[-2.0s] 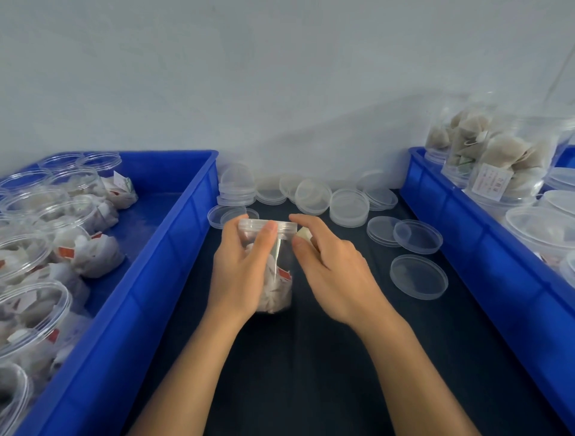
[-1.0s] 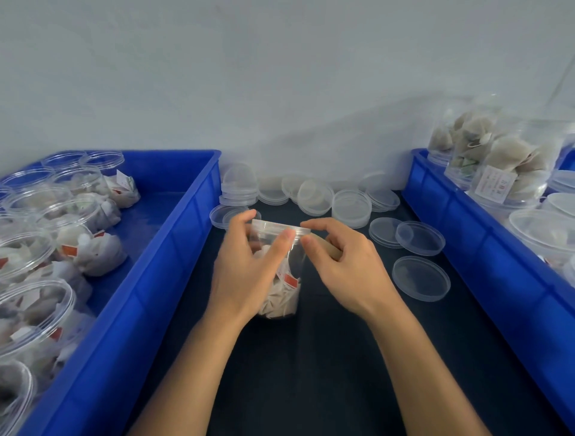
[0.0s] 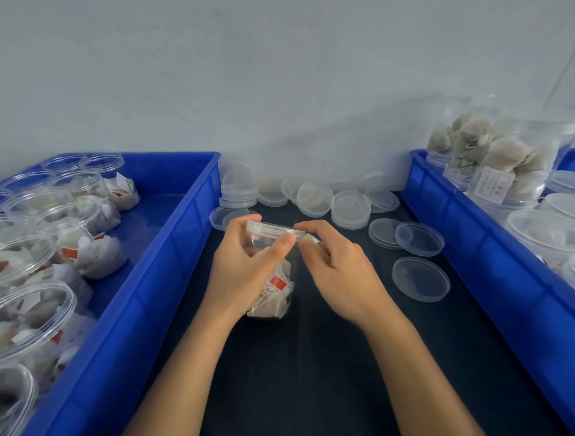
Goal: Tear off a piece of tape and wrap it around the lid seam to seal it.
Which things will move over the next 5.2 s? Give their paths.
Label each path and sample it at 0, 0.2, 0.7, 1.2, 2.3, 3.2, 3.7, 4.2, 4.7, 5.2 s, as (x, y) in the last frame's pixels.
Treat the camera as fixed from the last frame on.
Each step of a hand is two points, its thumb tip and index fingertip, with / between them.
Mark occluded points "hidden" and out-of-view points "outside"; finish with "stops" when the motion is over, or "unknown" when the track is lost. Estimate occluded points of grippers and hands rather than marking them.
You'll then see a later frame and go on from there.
roll of clear tape: (312, 241) (312, 240) (310, 240) hidden hidden hidden (318, 258) (299, 266) stops
left hand: (288, 238)/(263, 213) (280, 233)/(261, 207) (262, 230)/(265, 221) (264, 232)/(265, 217) (283, 244)/(258, 216) (292, 241)/(257, 211) (295, 246)/(259, 214) stops
right hand: (308, 243)/(296, 231) (306, 242)/(295, 231) (304, 240)/(295, 227) (304, 242)/(296, 232) (293, 241)/(293, 235) (297, 246)/(308, 271) (301, 250)/(330, 269) (299, 252)/(308, 285) (299, 250)/(304, 281) (298, 259)/(300, 288)

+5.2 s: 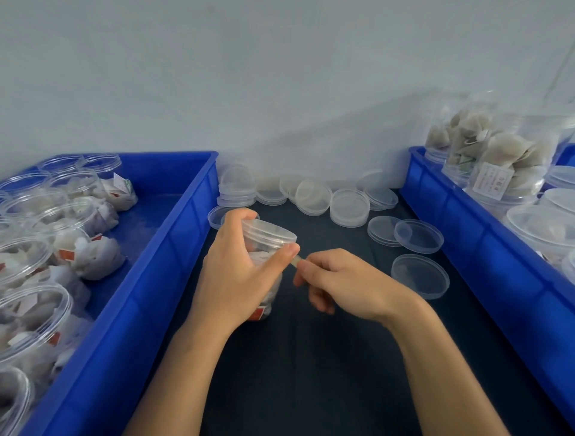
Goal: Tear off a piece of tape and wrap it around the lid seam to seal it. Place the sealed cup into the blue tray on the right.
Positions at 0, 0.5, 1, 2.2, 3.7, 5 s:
clear lidded cup of tea bags: (264, 270) (261, 269) (264, 270) (222, 261) (274, 284) (560, 152)
roll of clear tape: (299, 264) (307, 253) (317, 257) (368, 231) (315, 276) (319, 267)
left hand: (294, 247)/(259, 211) (296, 250)/(256, 209) (298, 252)/(259, 209) (209, 223)/(260, 236) (273, 241)/(278, 245) (553, 129)/(518, 169)
right hand: (297, 258)/(298, 287) (300, 247)/(322, 274) (303, 250)/(334, 271) (384, 219)/(397, 242) (315, 244)/(303, 242) (565, 75)/(567, 69)

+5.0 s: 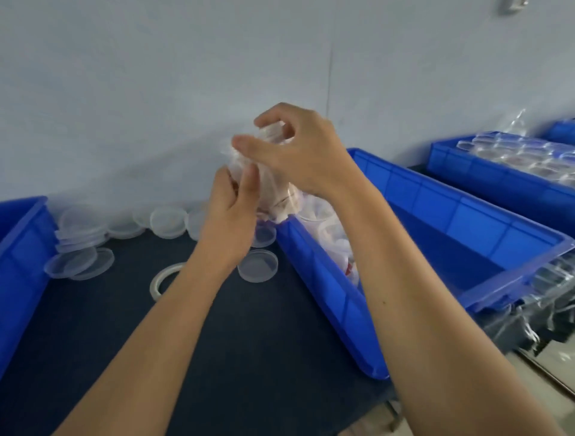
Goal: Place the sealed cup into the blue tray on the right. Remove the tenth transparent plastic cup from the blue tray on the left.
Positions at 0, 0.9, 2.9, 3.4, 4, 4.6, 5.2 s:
clear lidded cup of tea bags: (262, 173) (354, 219) hidden hidden hidden hidden hidden
clear plastic cup of tea bags: outside outside outside outside outside (65, 291) (59, 294)
left hand: (250, 161)/(254, 184) (351, 209)/(341, 208) unknown
right hand: (233, 134)/(253, 125) (344, 193)/(362, 179) outside outside outside (51, 283)/(57, 275) (63, 285)/(59, 271)

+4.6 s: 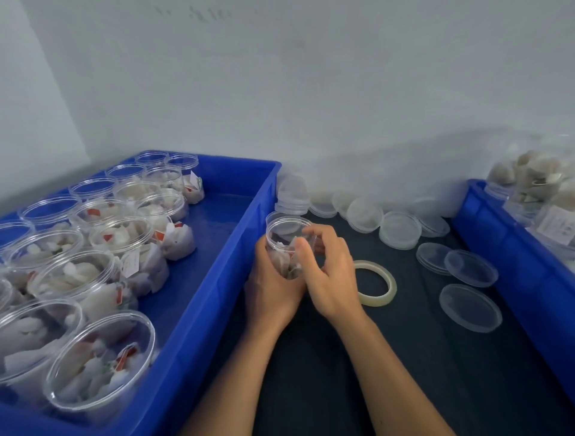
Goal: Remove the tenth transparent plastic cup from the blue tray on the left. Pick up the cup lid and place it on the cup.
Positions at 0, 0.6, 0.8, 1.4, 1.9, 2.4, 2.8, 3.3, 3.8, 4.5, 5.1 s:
clear plastic cup of tea bags: (288, 248) (279, 245) (279, 245) (304, 253) (353, 261) (349, 262) (346, 258) (343, 261) (345, 265) (357, 275) (356, 270)
round translucent plastic lid: hidden hidden hidden (358, 225) (365, 235) (352, 241) (359, 233) (360, 241) (361, 244) (378, 255) (376, 248)
left hand: (317, 260)/(276, 232) (305, 257)/(257, 232) (305, 256)/(256, 231) (331, 270)/(286, 236) (377, 286)/(336, 216) (380, 284)/(326, 219) (370, 277)/(328, 217) (356, 277)/(332, 222) (356, 280)/(338, 225) (376, 292)/(353, 239) (376, 290)/(346, 231)
right hand: (300, 241)/(301, 235) (281, 240)/(280, 227) (291, 238)/(292, 238) (387, 228)/(374, 214) (401, 237)/(388, 222) (381, 241)/(363, 229) (364, 250)/(362, 225) (349, 258)/(362, 226) (356, 258)/(360, 224) (370, 255)/(368, 227) (370, 246)/(371, 229)

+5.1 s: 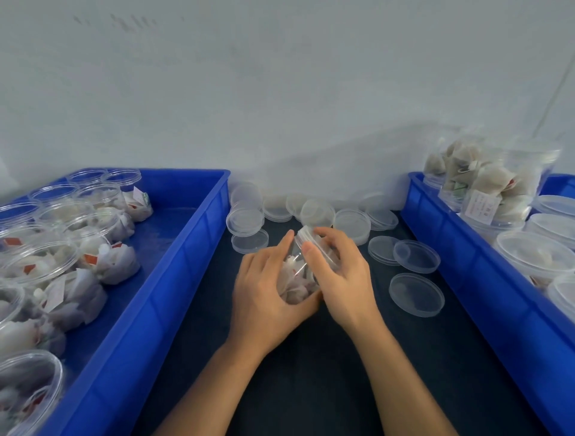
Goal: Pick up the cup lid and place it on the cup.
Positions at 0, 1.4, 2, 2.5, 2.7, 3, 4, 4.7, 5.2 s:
clear plastic cup of tea bags: (301, 271) (297, 273) (299, 271) (289, 269) (290, 269) (295, 269) (300, 271) (292, 269) (290, 264)
round translucent plastic lid: (319, 247) (310, 252) (308, 246) (297, 241) (298, 241) (303, 242) (313, 247) (301, 248) (295, 246)
left hand: (320, 289)/(289, 233) (325, 290)/(290, 231) (320, 285)/(288, 235) (312, 273)/(272, 231) (314, 273)/(275, 231) (317, 275)/(278, 231) (323, 289)/(285, 234) (317, 286)/(281, 238) (310, 272)/(280, 240)
right hand: (308, 246)/(311, 229) (304, 261)/(295, 233) (326, 249)/(310, 229) (317, 250)/(320, 225) (305, 255)/(314, 225) (300, 254)/(317, 221) (296, 250)/(316, 222) (281, 256)/(301, 224) (275, 262)/(292, 232)

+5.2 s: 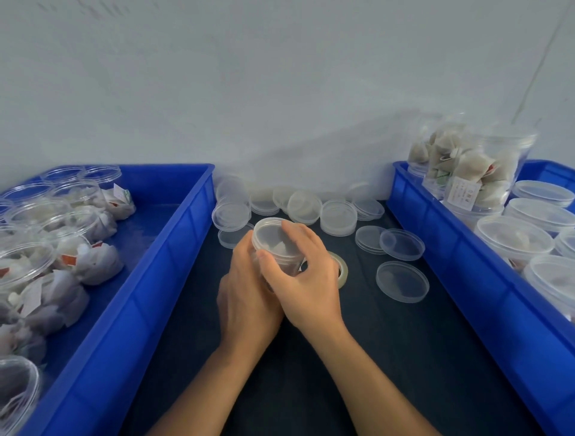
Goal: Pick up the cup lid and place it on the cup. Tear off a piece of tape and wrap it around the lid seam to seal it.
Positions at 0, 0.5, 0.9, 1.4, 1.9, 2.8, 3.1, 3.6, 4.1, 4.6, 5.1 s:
roll of clear tape: (327, 270) (314, 268) (312, 243) (281, 225) (282, 228) (290, 229) (290, 227) (288, 227) (292, 231) (292, 228) (313, 229)
clear plastic cup of tea bags: (276, 256) (255, 255) (256, 254) (253, 260) stops
round translucent plastic lid: (279, 237) (252, 234) (253, 233) (249, 230) stops
left hand: (296, 264)/(265, 233) (285, 262)/(231, 236) (280, 258)/(229, 223) (254, 243)/(251, 217) (261, 244)/(252, 224) (262, 247)/(261, 234) (263, 246)/(258, 238) (258, 244)/(256, 240) (261, 246)/(258, 247) (262, 245)/(255, 242) (270, 249)/(266, 253)
right hand: (261, 255)/(277, 224) (298, 275)/(309, 272) (304, 248)/(314, 256) (279, 252)/(283, 255) (283, 256)/(285, 259) (279, 249)/(287, 249) (280, 252)/(287, 251) (281, 252)/(286, 253) (280, 248)/(287, 249) (279, 247)/(287, 246) (290, 237)/(296, 233)

